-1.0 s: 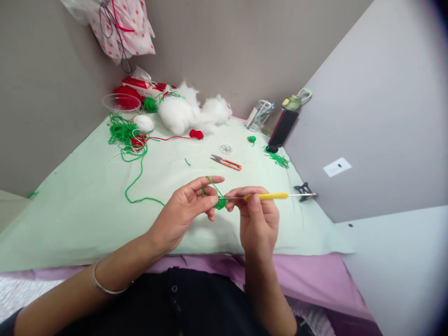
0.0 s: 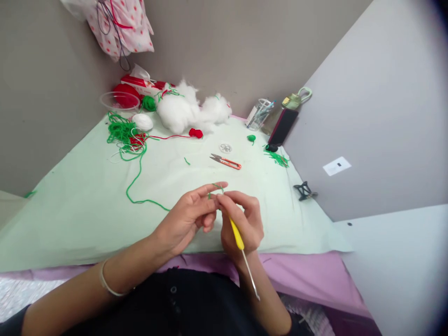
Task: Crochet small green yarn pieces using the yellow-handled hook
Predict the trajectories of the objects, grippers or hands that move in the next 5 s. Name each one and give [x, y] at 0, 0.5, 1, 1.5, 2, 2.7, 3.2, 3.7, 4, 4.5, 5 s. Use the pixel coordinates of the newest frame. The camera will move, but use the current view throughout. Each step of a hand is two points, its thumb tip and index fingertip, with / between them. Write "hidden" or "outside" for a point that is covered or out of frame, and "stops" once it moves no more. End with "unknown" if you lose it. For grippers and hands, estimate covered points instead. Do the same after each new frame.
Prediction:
yellow-handled crochet hook: [235, 232] [262, 199] [263, 196] [269, 210] [270, 209] [258, 203] [267, 203] [264, 202] [229, 234] [261, 197] [233, 232]
left hand: [226, 196]/[228, 184] [226, 196]/[225, 177] [226, 196]/[226, 176] [221, 196]/[220, 175] [222, 193]/[224, 181] [222, 195]/[225, 181] [222, 199]/[224, 179] [221, 195]/[223, 181] [223, 196]/[225, 184] [226, 199]/[228, 183] [227, 201]/[222, 177]
right hand: [230, 204]/[221, 198] [239, 192]/[231, 191] [249, 192]/[238, 192] [248, 204]/[233, 199] [244, 202]/[233, 197] [241, 196]/[232, 194] [244, 201]/[232, 199] [247, 199]/[235, 197] [225, 207]/[221, 198] [245, 193]/[234, 195] [224, 210]/[216, 201]

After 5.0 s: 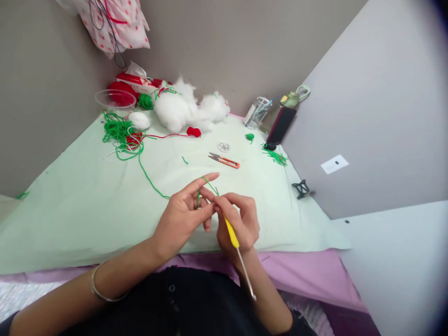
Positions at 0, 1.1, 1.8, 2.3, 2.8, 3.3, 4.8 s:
yellow-handled crochet hook: [231, 231] [241, 224] [264, 199] [264, 207] [248, 221] [257, 194] [231, 235]
left hand: [225, 200]/[220, 176] [220, 193]/[225, 183] [221, 200]/[224, 183] [216, 194]/[222, 183] [218, 193]/[224, 184] [220, 198]/[222, 184] [221, 196]/[223, 183]
right hand: [222, 210]/[214, 200] [228, 202]/[221, 194] [247, 196]/[234, 197] [237, 199]/[227, 195] [231, 202]/[222, 196] [244, 192]/[233, 195] [223, 208]/[215, 201]

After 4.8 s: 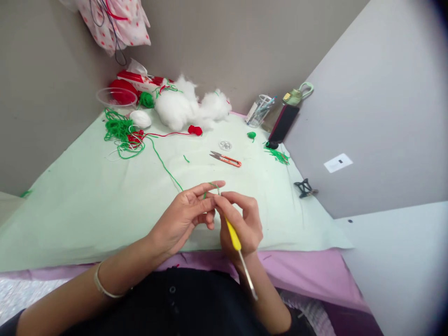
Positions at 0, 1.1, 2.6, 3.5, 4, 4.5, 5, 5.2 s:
yellow-handled crochet hook: [234, 234] [234, 237] [243, 227] [266, 198] [264, 194] [251, 226] [236, 230] [271, 200]
right hand: [225, 207]/[217, 200] [227, 209]/[218, 201] [226, 210]/[215, 202] [246, 195]/[234, 194] [252, 192]/[239, 196] [234, 205]/[224, 200] [228, 204]/[221, 196] [248, 195]/[237, 192]

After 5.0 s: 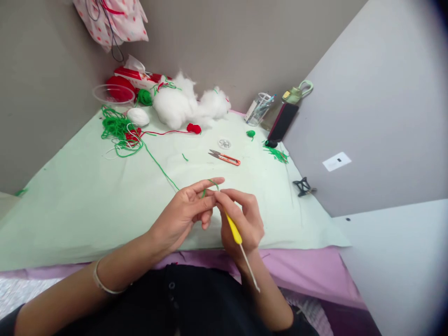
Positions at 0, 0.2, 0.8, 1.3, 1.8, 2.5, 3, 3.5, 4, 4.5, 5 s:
yellow-handled crochet hook: [234, 229] [269, 198] [266, 197] [267, 199] [263, 208] [263, 197] [249, 234] [265, 200] [262, 196] [259, 201] [260, 194]
left hand: [223, 194]/[226, 181] [220, 193]/[225, 182] [219, 197]/[225, 184] [219, 195]/[224, 183] [220, 192]/[224, 184] [220, 196]/[222, 184] [218, 201]/[221, 186] [219, 194]/[223, 182] [224, 200]/[228, 182] [228, 203]/[229, 180] [225, 204]/[230, 182]
right hand: [226, 202]/[219, 195] [246, 194]/[236, 191] [248, 195]/[235, 194] [246, 197]/[234, 194] [236, 199]/[228, 192] [247, 194]/[233, 194] [225, 213]/[214, 204] [251, 195]/[240, 195] [249, 191]/[239, 193] [241, 197]/[232, 196] [246, 192]/[237, 194]

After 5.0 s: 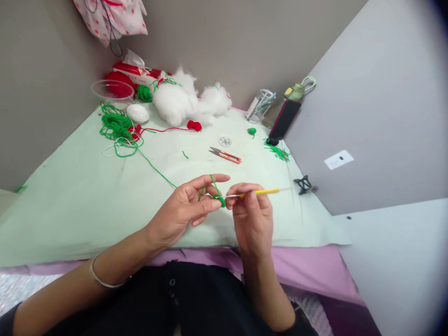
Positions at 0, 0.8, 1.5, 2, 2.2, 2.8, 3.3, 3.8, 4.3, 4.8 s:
yellow-handled crochet hook: [260, 192] [248, 211] [241, 225] [257, 198] [259, 193] [269, 211] [267, 202] [266, 199] [272, 202] [263, 207]
small green crochet piece with working yarn: [221, 201] [219, 192] [217, 196] [218, 195] [218, 195] [212, 194] [215, 192] [217, 196] [215, 192] [221, 197]
left hand: [226, 202]/[230, 179] [227, 190]/[221, 166] [228, 196]/[224, 170] [225, 196]/[224, 174] [223, 191]/[224, 176] [221, 196]/[223, 176] [220, 189]/[222, 172] [220, 192]/[223, 172] [218, 191]/[219, 173] [226, 196]/[223, 170]
right hand: [247, 189]/[238, 192] [228, 193]/[222, 187] [229, 198]/[222, 191] [235, 190]/[227, 187] [243, 187]/[235, 187] [243, 203]/[230, 199] [243, 195]/[233, 192] [247, 193]/[238, 193] [254, 196]/[244, 195] [244, 196]/[233, 192]

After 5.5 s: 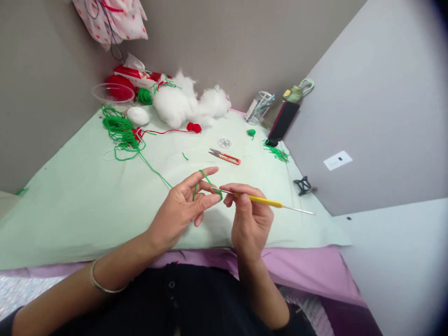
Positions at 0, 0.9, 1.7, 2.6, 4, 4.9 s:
yellow-handled crochet hook: [261, 201] [261, 192] [258, 219] [257, 199] [269, 205] [234, 230]
left hand: [222, 197]/[218, 168] [223, 197]/[224, 177] [221, 196]/[222, 179] [223, 196]/[225, 180] [221, 190]/[225, 181] [223, 197]/[220, 175]
right hand: [239, 192]/[227, 189] [248, 188]/[238, 190] [233, 203]/[223, 198] [238, 193]/[229, 191] [241, 196]/[232, 191] [222, 208]/[213, 199]

